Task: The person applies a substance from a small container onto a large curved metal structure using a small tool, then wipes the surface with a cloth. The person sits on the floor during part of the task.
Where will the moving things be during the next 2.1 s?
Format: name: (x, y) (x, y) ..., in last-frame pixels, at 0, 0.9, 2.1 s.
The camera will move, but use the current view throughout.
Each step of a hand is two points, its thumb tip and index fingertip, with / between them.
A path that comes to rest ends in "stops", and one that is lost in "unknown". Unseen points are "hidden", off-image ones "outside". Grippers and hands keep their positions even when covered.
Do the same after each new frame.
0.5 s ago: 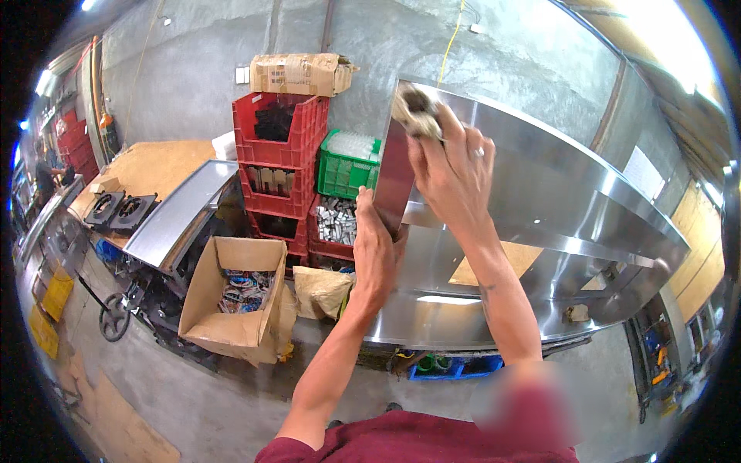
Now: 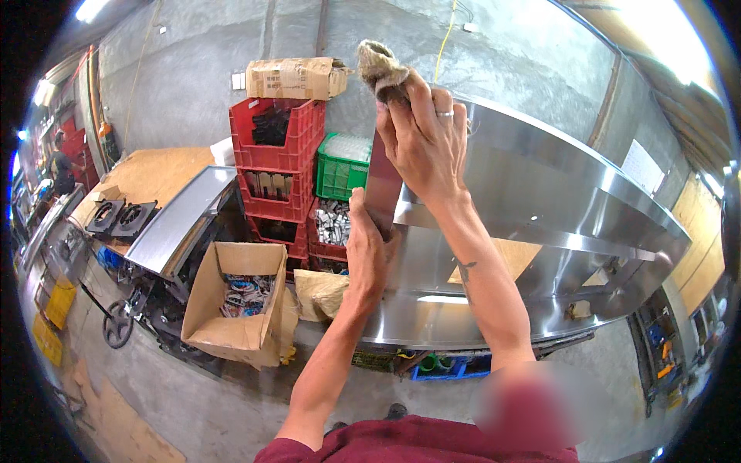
dirty beige cloth rag: (381, 67) (388, 191) (357, 349)
right hand: (390, 120)/(393, 106) (407, 125)/(397, 152) (354, 353)/(356, 355)

